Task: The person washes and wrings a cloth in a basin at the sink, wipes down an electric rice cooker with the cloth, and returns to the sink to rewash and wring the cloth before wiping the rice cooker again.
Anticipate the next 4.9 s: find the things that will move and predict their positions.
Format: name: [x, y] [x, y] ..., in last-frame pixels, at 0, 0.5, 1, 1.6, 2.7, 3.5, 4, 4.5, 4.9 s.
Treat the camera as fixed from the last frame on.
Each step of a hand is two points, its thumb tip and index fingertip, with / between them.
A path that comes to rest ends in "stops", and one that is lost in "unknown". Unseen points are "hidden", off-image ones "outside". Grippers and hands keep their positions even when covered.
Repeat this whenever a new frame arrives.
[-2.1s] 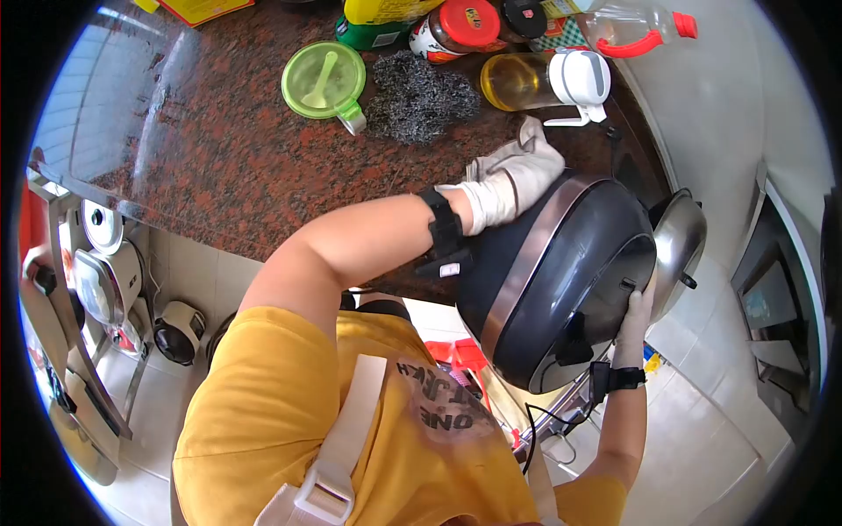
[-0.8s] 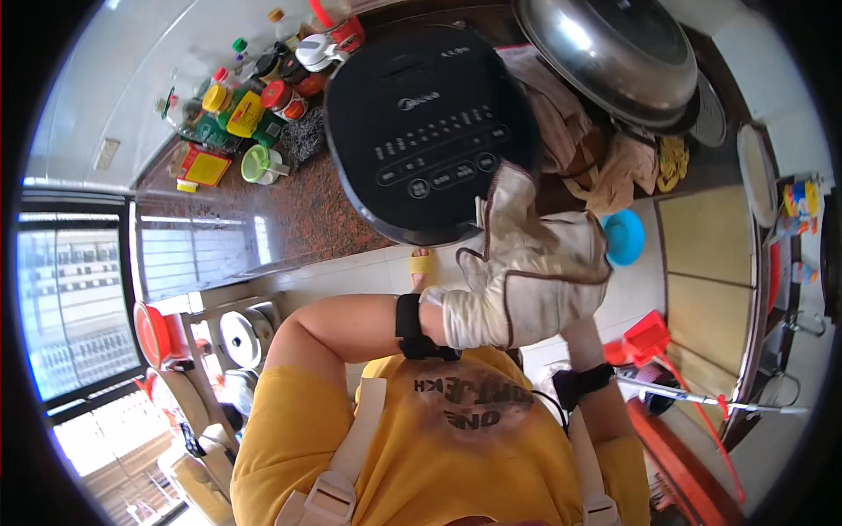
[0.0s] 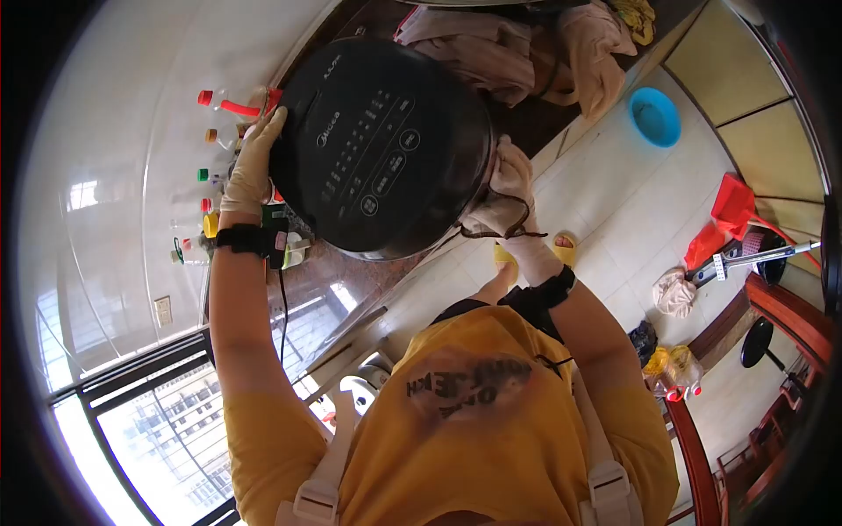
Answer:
beige cloth with brown trim: [507, 191] [549, 184] [488, 45] [313, 110] [290, 210] [413, 245] [419, 229] [443, 159] [508, 115]
left hand: [282, 123]/[288, 88] [193, 175]/[224, 137] [270, 190]/[248, 175] [337, 193]/[306, 190] [255, 263]/[255, 237] [344, 189]/[285, 181] [341, 192]/[288, 179] [354, 238]/[291, 207] [438, 253]/[391, 194]
right hand: [461, 195]/[491, 146] [546, 193]/[544, 174] [487, 41]/[470, 38] [311, 106]/[308, 103] [309, 237]/[308, 230] [443, 265]/[409, 247] [426, 259]/[404, 252] [469, 206]/[430, 195] [530, 139]/[509, 133]

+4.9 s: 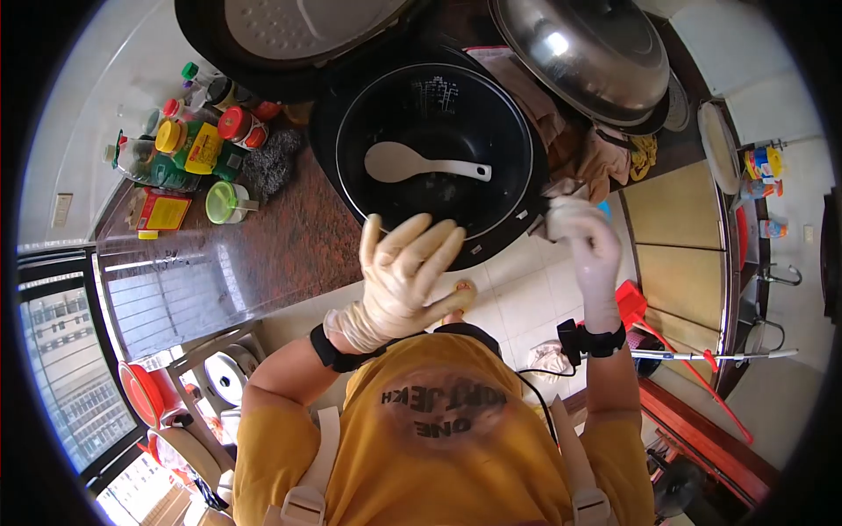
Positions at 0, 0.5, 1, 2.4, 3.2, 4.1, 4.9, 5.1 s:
beige cloth with brown trim: [559, 208] [538, 159] [439, 59] [313, 230] [603, 189] [706, 298] [758, 251] [754, 241]
left hand: [463, 292]/[459, 228] [484, 262]/[475, 207] [447, 278]/[446, 226] [296, 350]/[273, 287] [524, 364]/[527, 337] [712, 291]/[709, 289] [762, 223]/[756, 223] [758, 219]/[748, 214]
right hand: [563, 232]/[556, 223] [532, 174]/[534, 163] [446, 59]/[442, 56] [350, 308]/[345, 302] [631, 193]/[624, 186] [712, 312]/[711, 302] [763, 271]/[764, 270] [760, 265]/[764, 268]

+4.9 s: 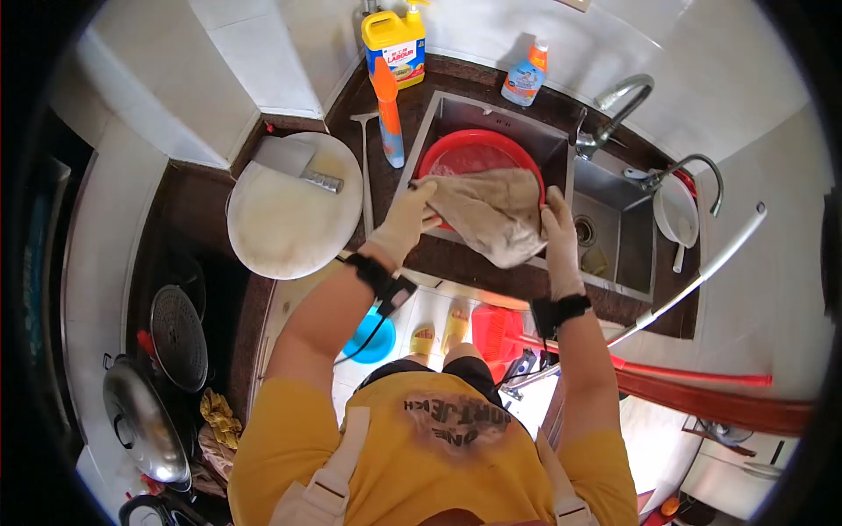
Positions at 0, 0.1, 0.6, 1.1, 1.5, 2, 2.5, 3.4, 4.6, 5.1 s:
beige cloth with brown trim: [492, 210] [485, 184] [480, 170] [482, 170] [482, 186] [480, 202] [479, 166] [480, 196] [479, 210] [495, 170]
left hand: [432, 182]/[438, 183] [441, 162]/[434, 167] [480, 196]/[468, 161] [469, 147]/[494, 170] [489, 183]/[493, 185] [465, 188]/[456, 192] [476, 159]/[481, 165] [463, 212]/[471, 189] [457, 227]/[455, 227] [488, 130]/[508, 140]
right hand: [543, 211]/[550, 195] [543, 186]/[562, 165] [486, 211]/[486, 172] [479, 165]/[479, 159] [481, 153]/[485, 162] [487, 200]/[492, 181] [467, 159]/[471, 164] [494, 206]/[489, 191] [494, 235]/[488, 228] [513, 174]/[489, 179]

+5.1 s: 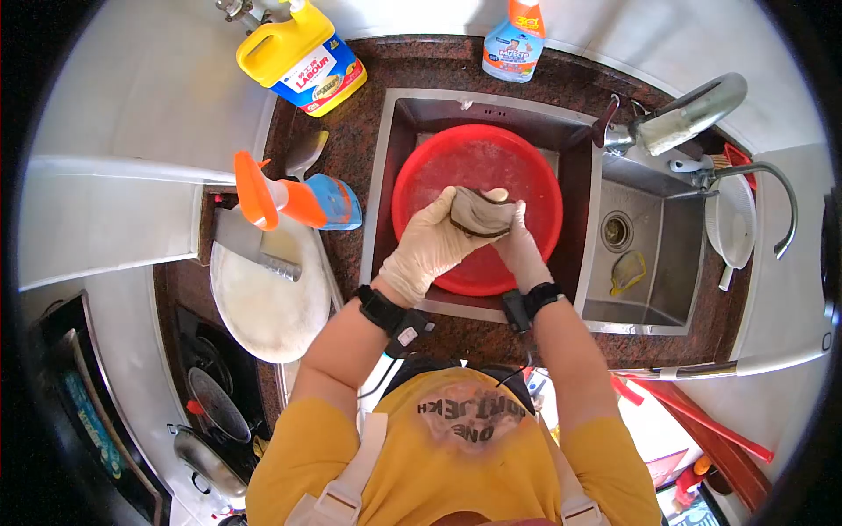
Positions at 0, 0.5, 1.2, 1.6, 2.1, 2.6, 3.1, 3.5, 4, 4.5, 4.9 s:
beige cloth with brown trim: [482, 213] [479, 224] [490, 260] [480, 266] [473, 269] [479, 272] [449, 339] [350, 496] outside outside outside
left hand: [450, 183]/[487, 189] [449, 194]/[486, 200] [507, 269]/[510, 265] [513, 285]/[507, 289] [510, 283]/[508, 267] [508, 277]/[499, 265] [458, 376]/[462, 342] [341, 515]/[340, 506] outside outside outside
right hand: [513, 198]/[484, 200] [466, 221]/[465, 213] [475, 255]/[463, 222] [469, 236]/[455, 227] [457, 240]/[446, 249] [464, 247]/[456, 257] [459, 329]/[443, 296] [340, 477]/[351, 466] outside outside outside

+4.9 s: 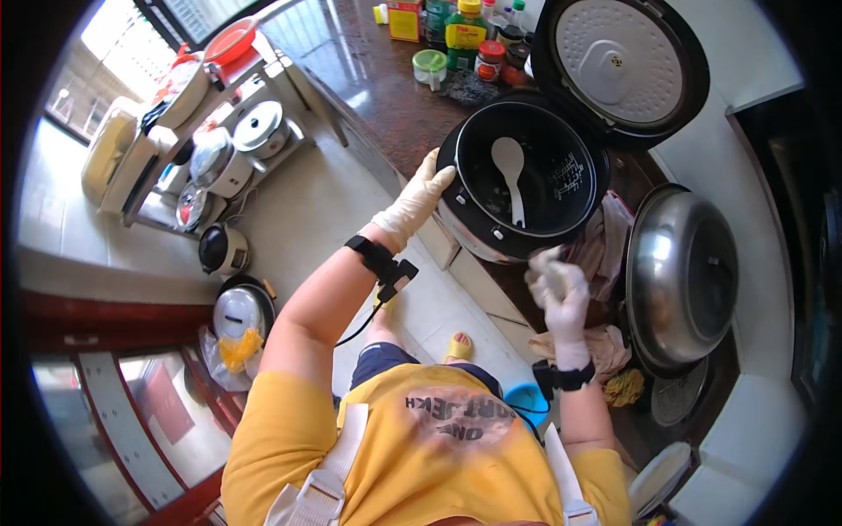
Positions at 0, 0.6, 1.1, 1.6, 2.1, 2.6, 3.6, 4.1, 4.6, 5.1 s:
beige cloth with brown trim: [546, 274] [420, 202] [435, 282] [571, 231] [596, 156] [505, 74] [554, 53] [688, 11] [720, 89] [662, 39]
left hand: [455, 164]/[451, 148] [418, 139]/[445, 141] [384, 144]/[401, 145] [462, 134]/[472, 118] [460, 142]/[469, 119] [461, 151]/[470, 116] [568, 35]/[560, 22] [696, 20]/[677, 5] [721, 104]/[719, 79] outside/[657, 1]
right hand: [543, 281]/[549, 266] [425, 232]/[412, 190] [459, 291]/[463, 257] [579, 247]/[590, 222] [599, 163]/[601, 147] [502, 77]/[497, 72] [711, 109]/[715, 117] [697, 84]/[704, 96] [660, 67]/[742, 95] [674, 34]/[677, 12]

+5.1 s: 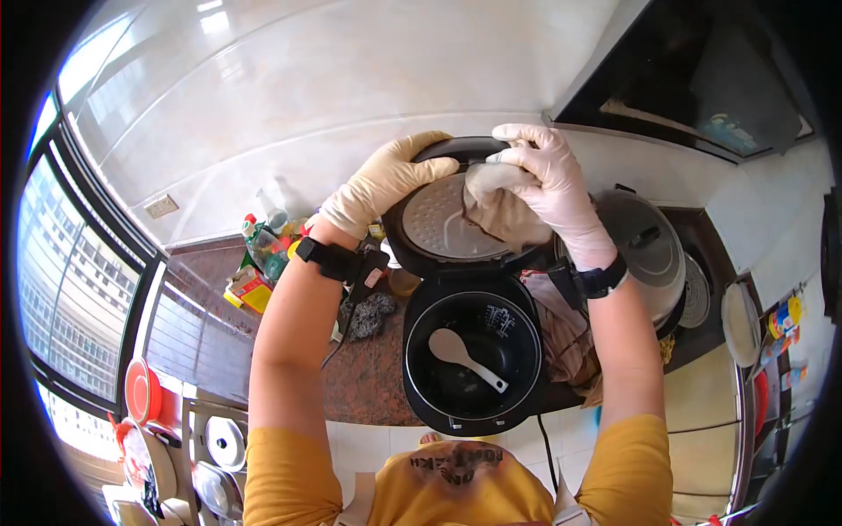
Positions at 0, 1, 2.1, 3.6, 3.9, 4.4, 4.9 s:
beige cloth with brown trim: [503, 204] [537, 290] [464, 299] [530, 301] [491, 454] [549, 386] [469, 446]
left hand: [458, 162]/[453, 137] [445, 297]/[472, 283] [422, 365]/[400, 321] [423, 359]/[390, 322] [428, 358]/[399, 325] [411, 387]/[412, 369] [400, 390]/[410, 374]
right hand: [503, 177]/[494, 156] [547, 294]/[550, 260] [474, 289]/[469, 283] [549, 323]/[547, 311] [509, 454]/[507, 446] [541, 410]/[547, 382] [483, 436]/[485, 417]

